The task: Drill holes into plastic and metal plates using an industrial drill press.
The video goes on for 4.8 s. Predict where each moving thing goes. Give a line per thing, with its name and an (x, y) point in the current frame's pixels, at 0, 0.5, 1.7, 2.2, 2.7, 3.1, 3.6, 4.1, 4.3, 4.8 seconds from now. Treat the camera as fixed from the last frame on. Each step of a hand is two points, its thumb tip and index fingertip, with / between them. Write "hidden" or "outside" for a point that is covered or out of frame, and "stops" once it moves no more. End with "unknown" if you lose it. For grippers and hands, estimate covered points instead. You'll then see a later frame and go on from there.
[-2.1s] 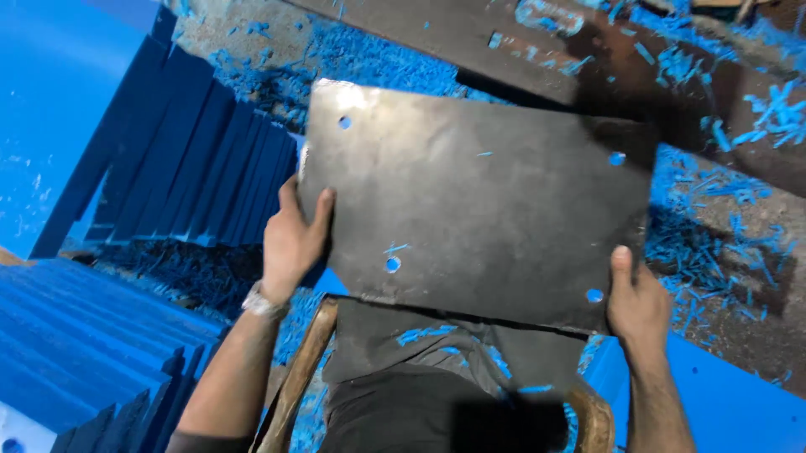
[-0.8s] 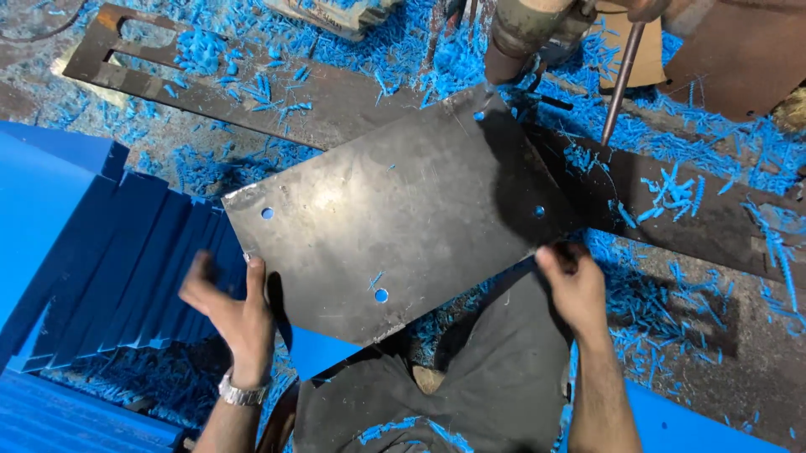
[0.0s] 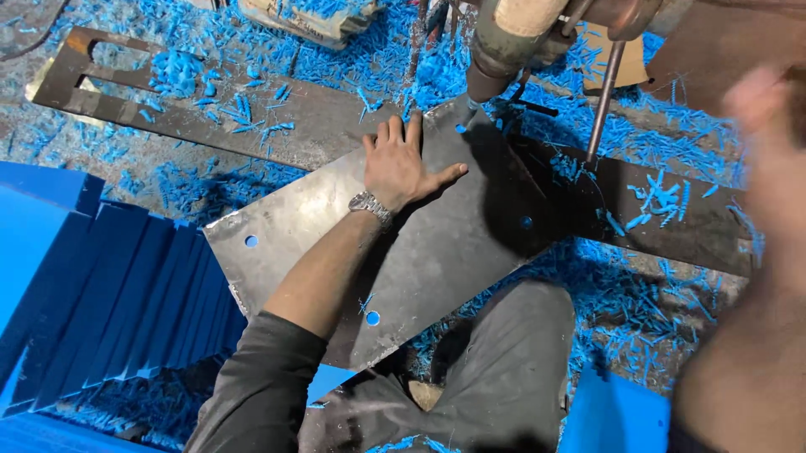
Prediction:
drill press feed handle: (606, 96) hidden (640, 107) (629, 113) (621, 111) (617, 115) (618, 107) (614, 107) (610, 102) (607, 101)

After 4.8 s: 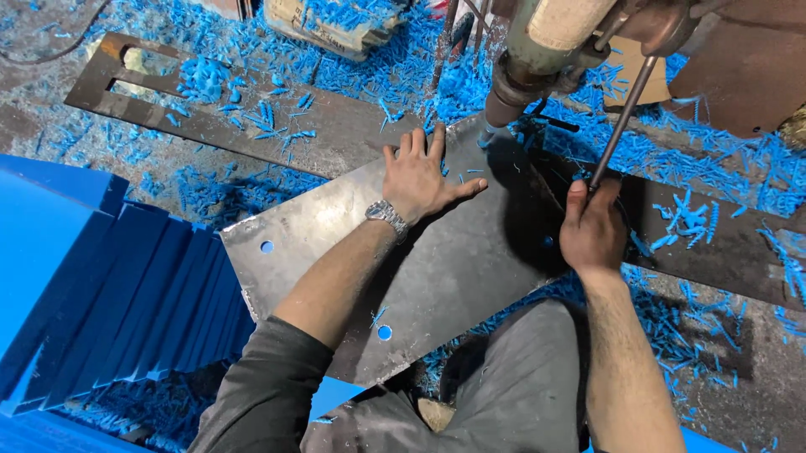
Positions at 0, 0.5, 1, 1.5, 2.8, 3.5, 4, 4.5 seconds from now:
drill press feed handle: (623, 120) (622, 112) (619, 109) (617, 97) (625, 73) (643, 67) (635, 91) (638, 103)
right hand: (576, 186)/(598, 181) (573, 172)/(596, 163) (569, 158)/(590, 164) (568, 134)/(591, 143) (586, 88)/(609, 83) (577, 74)/(594, 75) (627, 68)/(600, 61) (616, 101)/(594, 90)

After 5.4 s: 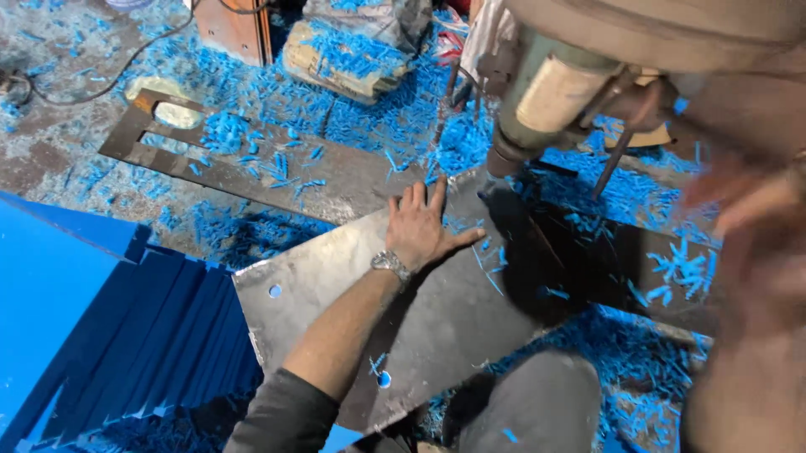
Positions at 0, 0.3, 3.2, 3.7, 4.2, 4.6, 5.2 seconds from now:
metal template plate stacked on blue plastic sheet: (403, 299) (400, 301) (463, 349) stops
drill press feed handle: (642, 111) (642, 111) (642, 111) (642, 111) (661, 151) (688, 209) (686, 210)
left hand: (483, 232)/(438, 172) (484, 240)/(441, 179) (474, 227)/(433, 183) (474, 228)/(440, 178) (489, 236)/(454, 181) stops
right hand: outside/(724, 214) (640, 215)/(657, 186) outside unknown

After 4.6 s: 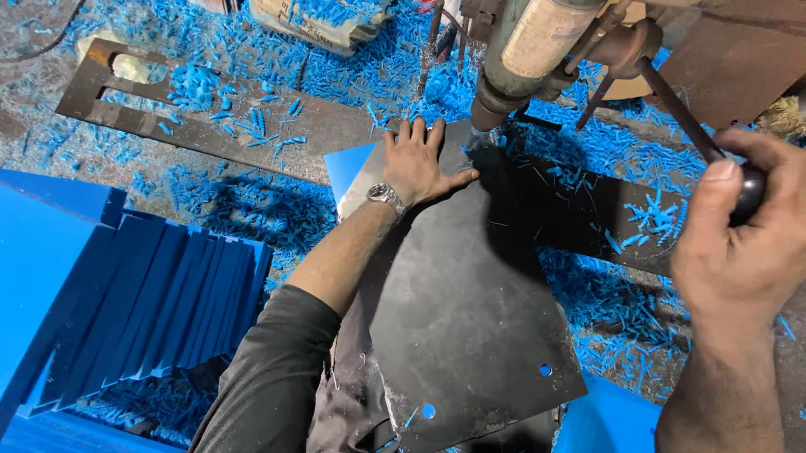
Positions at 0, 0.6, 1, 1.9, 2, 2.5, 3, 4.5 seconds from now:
drill press feed handle: (678, 111) (676, 112) (644, 140) (628, 143) (625, 142) (614, 143) (611, 140) (597, 138)
right hand: (725, 167)/(736, 140) (723, 166)/(731, 138) (648, 213)/(674, 184) (608, 223)/(633, 202) (605, 224)/(629, 204) (583, 225)/(599, 205) (575, 221)/(597, 200) (554, 207)/(582, 210)

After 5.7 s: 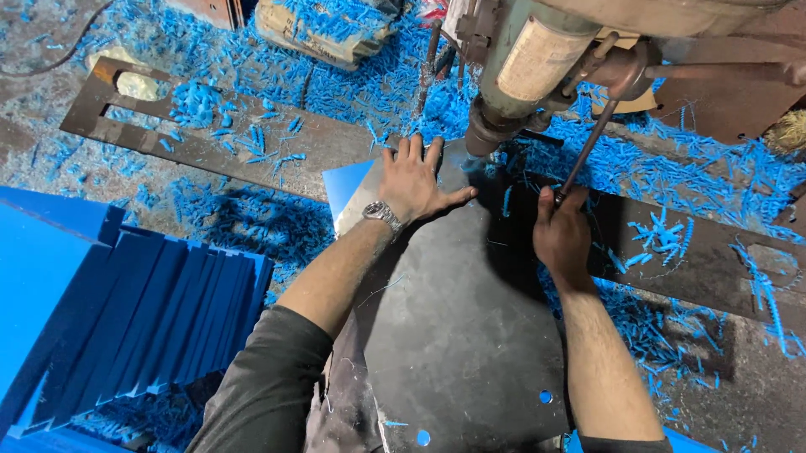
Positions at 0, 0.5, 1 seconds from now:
drill press feed handle: (591, 143) (588, 136) (591, 125)
right hand: (545, 192)/(571, 190) (545, 174)/(570, 177) (547, 156)/(572, 160)

